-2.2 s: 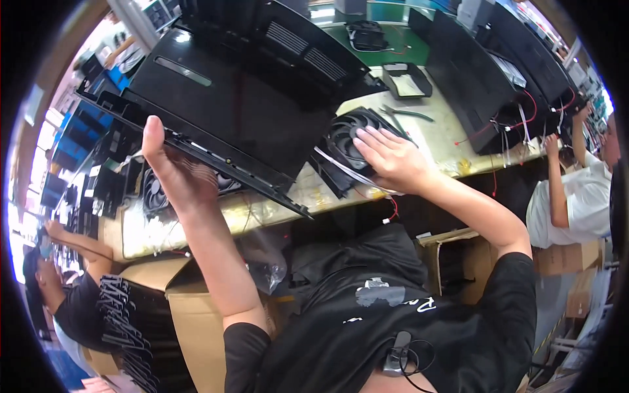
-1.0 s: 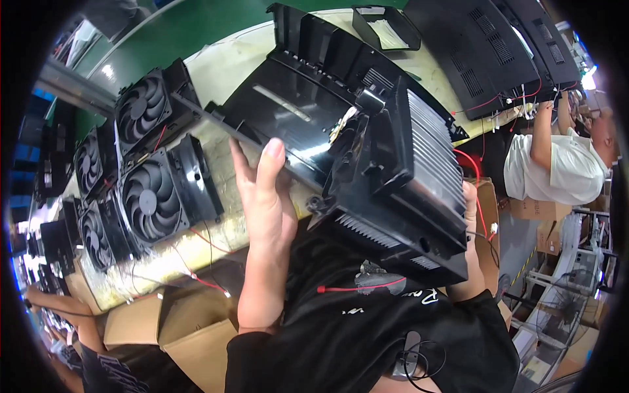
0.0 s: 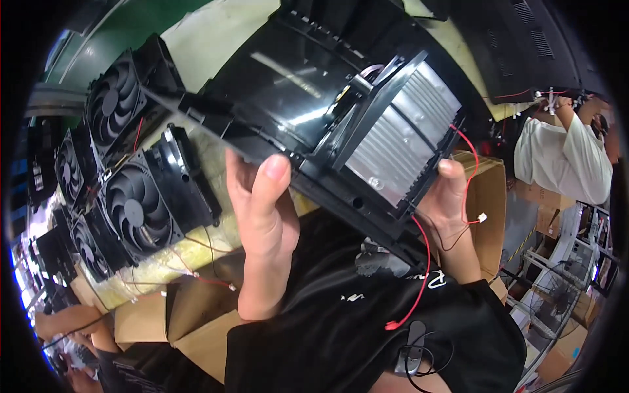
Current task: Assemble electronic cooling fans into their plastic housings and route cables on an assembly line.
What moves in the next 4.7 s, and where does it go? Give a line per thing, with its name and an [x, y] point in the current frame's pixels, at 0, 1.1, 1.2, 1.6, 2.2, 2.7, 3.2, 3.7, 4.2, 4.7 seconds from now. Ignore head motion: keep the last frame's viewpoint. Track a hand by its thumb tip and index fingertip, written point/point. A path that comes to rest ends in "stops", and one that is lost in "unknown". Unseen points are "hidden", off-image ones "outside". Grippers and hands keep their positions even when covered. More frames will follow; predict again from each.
black plastic housing: [305, 98] [350, 86] [347, 69] outside outside stops
cooling fan module with heatsink: [388, 138] [367, 111] [361, 94] hidden outside stops
cooling fan module with heatsink: outside outside outside outside outside outside outside hidden [488, 178] [367, 119]
left hand: [280, 157]/[251, 115] [340, 174]/[284, 128] [315, 149]/[276, 100] unknown
right hand: [444, 159]/[402, 131] [457, 78]/[415, 74] [461, 66]/[410, 45] unknown

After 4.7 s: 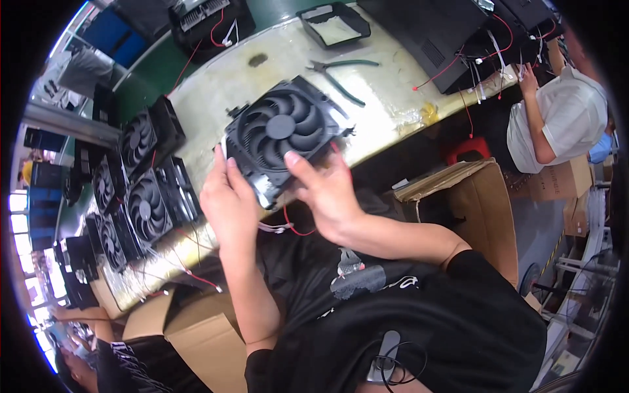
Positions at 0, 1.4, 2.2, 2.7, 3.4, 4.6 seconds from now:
cooling fan module with heatsink: [282, 133] [260, 142] stops
white zip tie: hidden [312, 0] [199, 119] [208, 129] [221, 163] [223, 176]
left hand: [230, 162]/[222, 151] [217, 169]/[210, 155] [225, 166]/[236, 166] [211, 169]/[219, 159] [220, 179]/[227, 165] [219, 186]/[225, 176]
right hand: [292, 159]/[299, 136] [311, 7]/[320, 9] [186, 133]/[191, 129] [194, 116]/[198, 116] [208, 143]/[212, 143] [232, 165]/[223, 162]

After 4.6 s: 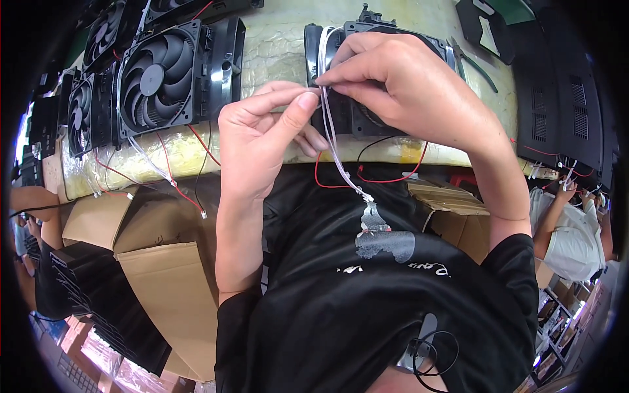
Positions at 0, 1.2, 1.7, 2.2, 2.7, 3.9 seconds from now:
green-handled cutting pliers: [470, 62] [470, 62] [470, 62] [470, 62] hidden [447, 105]
white zip tie: [317, 88] [325, 89] [327, 86] [336, 90] [340, 106] [307, 92]
left hand: [306, 99]/[315, 89] [331, 104]/[317, 84] [332, 95]/[309, 74] [336, 98]/[320, 77] [335, 109]/[338, 98] [310, 95]/[308, 90]
right hand: [344, 86]/[330, 73] [346, 77]/[328, 65] [345, 74]/[336, 68] [354, 86]/[352, 74] [360, 110]/[361, 98] [465, 125]/[457, 74]

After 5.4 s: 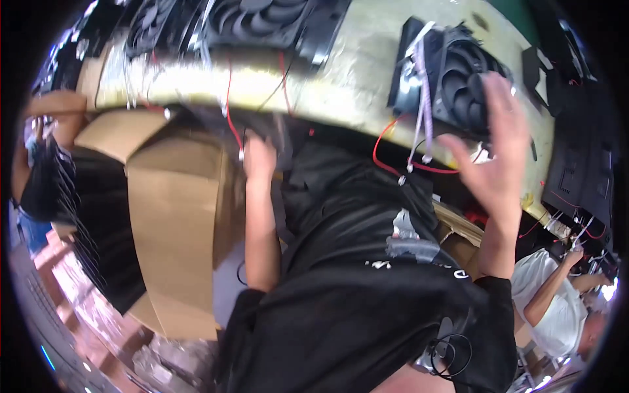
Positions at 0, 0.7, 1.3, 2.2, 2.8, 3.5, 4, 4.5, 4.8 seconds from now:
cooling fan module with heatsink: [454, 84] [512, 90] [522, 143] [503, 221] [497, 195] [487, 169] [481, 166] [483, 163] [470, 145]
black plastic housing: hidden outside outside [448, 79] [456, 85] [454, 88] [453, 86] [450, 85] [448, 86]
left hand: [266, 140]/[259, 143] outside unknown
right hand: [465, 132]/[490, 81] [514, 152]/[530, 107] [532, 199]/[531, 168] [533, 252]/[527, 215] [526, 244]/[518, 205] [520, 222]/[512, 174] [512, 212]/[502, 170] [513, 209]/[501, 165] [494, 191]/[481, 158]

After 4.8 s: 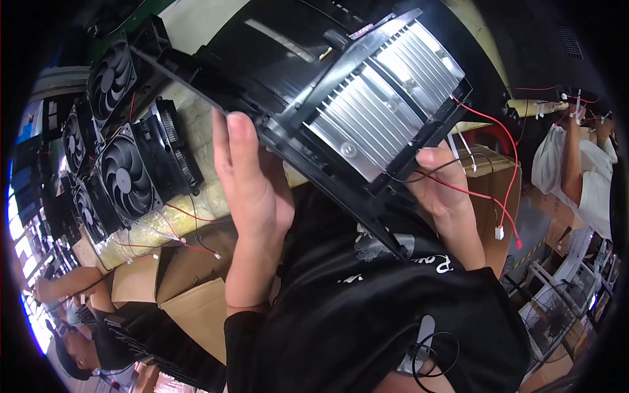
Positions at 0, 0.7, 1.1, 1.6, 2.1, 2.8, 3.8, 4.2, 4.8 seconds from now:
cooling fan module with heatsink: [378, 108] [351, 82] hidden outside hidden hidden hidden hidden hidden
black plastic housing: [310, 74] [330, 58] outside outside outside outside hidden hidden hidden
cooling fan module with heatsink: hidden outside outside outside outside hidden [478, 216] [449, 190] [292, 83]
left hand: [231, 119]/[241, 98] [305, 158]/[266, 117] unknown
right hand: [425, 153]/[397, 115] [461, 37]/[426, 31] unknown

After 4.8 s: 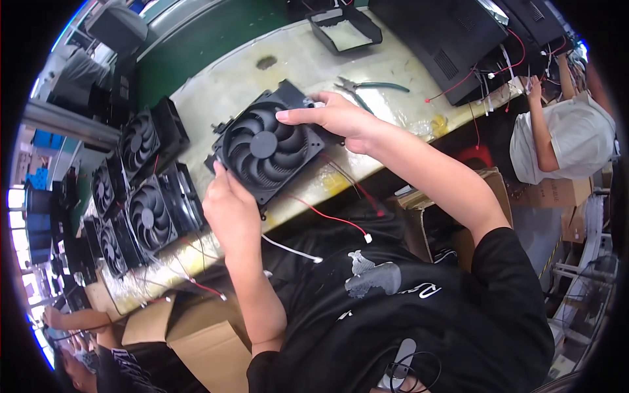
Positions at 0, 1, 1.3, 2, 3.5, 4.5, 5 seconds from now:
white zip tie: hidden hidden hidden [335, 2] [228, 146] [233, 160] [235, 167]
left hand: [231, 175]/[222, 163] [232, 169]/[224, 153] [231, 168]/[224, 153] [232, 166]/[219, 153] [229, 174]/[229, 165] [229, 180]/[229, 170] [240, 178]/[240, 172]
right hand: [282, 119]/[300, 110] [347, 31]/[350, 29] [349, 35]/[354, 35] [341, 11]/[338, 16] [214, 127]/[218, 130] [249, 152]/[237, 152] [249, 154]/[237, 153]

